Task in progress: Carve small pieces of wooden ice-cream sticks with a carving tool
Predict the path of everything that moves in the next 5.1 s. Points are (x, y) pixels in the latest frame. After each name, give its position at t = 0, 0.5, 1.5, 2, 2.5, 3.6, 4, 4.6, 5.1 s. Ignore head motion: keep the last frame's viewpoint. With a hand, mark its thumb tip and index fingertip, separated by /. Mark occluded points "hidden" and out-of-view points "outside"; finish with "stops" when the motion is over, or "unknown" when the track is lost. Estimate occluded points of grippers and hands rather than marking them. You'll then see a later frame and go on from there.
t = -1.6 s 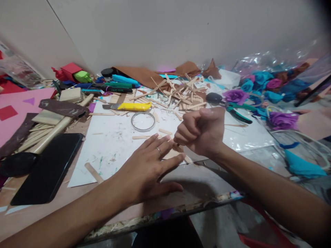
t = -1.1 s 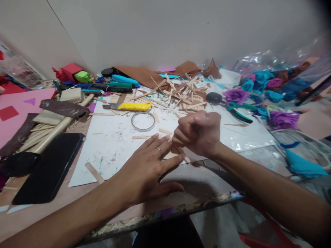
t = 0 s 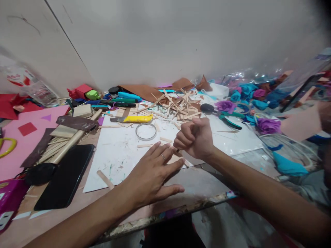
wooden-handled carving tool: (190, 134) (197, 126) (194, 133) (191, 134) (192, 136) (190, 147) (199, 131) (193, 139) (190, 142)
short ice-cream stick piece: (182, 161) (179, 157) (175, 156) stops
left hand: (184, 190)/(185, 163) (186, 192)/(184, 159) (178, 173)/(175, 164) (177, 170)/(175, 164) (174, 166)/(176, 162) (176, 168)/(175, 166) (177, 171)/(176, 162) (174, 168)/(173, 165) (175, 168)/(174, 166)
right hand: (191, 118)/(198, 140) (211, 98)/(204, 134) (201, 111)/(200, 141) (194, 116)/(198, 141) (195, 125)/(200, 144) (194, 143)/(201, 151) (214, 107)/(206, 137) (199, 126)/(201, 148) (197, 133)/(200, 150)

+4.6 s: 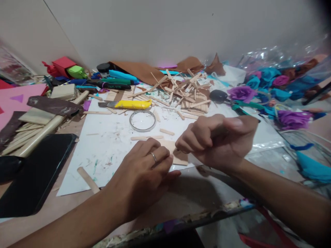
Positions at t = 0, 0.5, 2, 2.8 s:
wooden-handled carving tool: (213, 134) (210, 138) (236, 105) (206, 123)
left hand: (176, 169)/(174, 164) (177, 169)/(175, 165) (174, 167)/(176, 162) (167, 166)/(175, 165)
right hand: (237, 110)/(222, 146) (231, 122)/(221, 150) (280, 47)/(233, 119) (232, 73)/(202, 130)

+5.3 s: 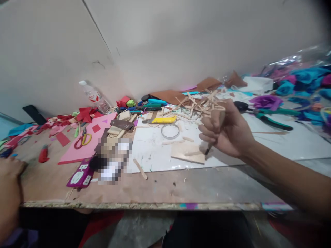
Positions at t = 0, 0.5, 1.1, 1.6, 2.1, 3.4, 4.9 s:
wooden-handled carving tool: (217, 129) (210, 124) (230, 122) (215, 130) (202, 148) (200, 125) (191, 136)
short ice-cream stick piece: (193, 153) (193, 153) (193, 153) (193, 153) hidden (192, 153) (187, 157)
right hand: (228, 95)/(222, 127) (217, 107)/(214, 126) (257, 80)/(234, 115) (200, 143)/(208, 140) (198, 157)/(197, 156) (202, 103)/(212, 135) (187, 127)/(202, 144)

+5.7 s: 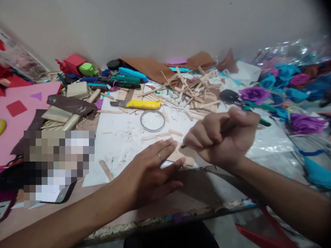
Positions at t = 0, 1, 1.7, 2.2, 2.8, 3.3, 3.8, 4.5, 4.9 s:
wooden-handled carving tool: (219, 128) (198, 141) (213, 141) (242, 141) (210, 136) (210, 137) (205, 141) (208, 151) hidden
left hand: (179, 182)/(184, 161) (183, 182)/(187, 161) (182, 182)/(188, 164) (181, 184)/(187, 164) (182, 186)/(188, 163) (183, 186)/(188, 163) (183, 185)/(189, 165) (183, 184)/(189, 166) (181, 182)/(187, 163)
right hand: (258, 86)/(234, 141) (189, 128)/(204, 148) (222, 122)/(221, 155) (244, 109)/(240, 158) (213, 109)/(220, 147) (218, 109)/(220, 149) (204, 129)/(212, 156) (208, 132)/(214, 167) unknown

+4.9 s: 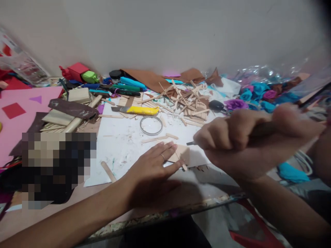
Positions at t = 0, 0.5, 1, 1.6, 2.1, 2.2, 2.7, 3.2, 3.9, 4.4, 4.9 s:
wooden-handled carving tool: (251, 131) (204, 124) (192, 130) (199, 128) (212, 140) (209, 144) (206, 145) (206, 147) hidden hidden hidden
short ice-cream stick piece: (180, 159) (177, 152) (175, 152) (173, 158) (177, 153) (177, 151) (177, 148) (177, 148) hidden hidden hidden
left hand: (177, 181)/(183, 163) (178, 180)/(182, 158) (176, 180)/(178, 159) (179, 182)/(177, 167) (174, 172)/(179, 166) (175, 174)/(179, 169) (176, 169)/(183, 166) (175, 172)/(179, 168) (264, 185)/(247, 161) (263, 151)/(241, 149) (237, 111)/(215, 116)
right hand: (236, 110)/(230, 154) (215, 96)/(205, 128) (200, 102)/(197, 127) (181, 130)/(184, 142) (191, 140)/(188, 145) (192, 146)/(186, 146) (190, 150)/(186, 153) (190, 152)/(186, 154) unknown

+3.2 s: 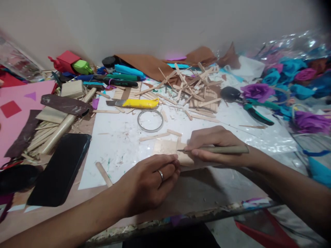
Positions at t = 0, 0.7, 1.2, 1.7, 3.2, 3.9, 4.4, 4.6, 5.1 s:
wooden-handled carving tool: (215, 149) hidden hidden hidden (222, 174) (203, 198) (202, 198) (198, 195) (195, 194)
short ice-cream stick piece: (178, 148) hidden hidden hidden (172, 158) (168, 158) stops
left hand: (175, 177)/(181, 172) (315, 232)/(281, 181) (305, 163)/(264, 153) (281, 105)/(232, 110) (162, 166)/(168, 162) (159, 168)/(166, 161) (159, 168)/(165, 163) (161, 172)/(166, 165) (161, 173)/(164, 169)

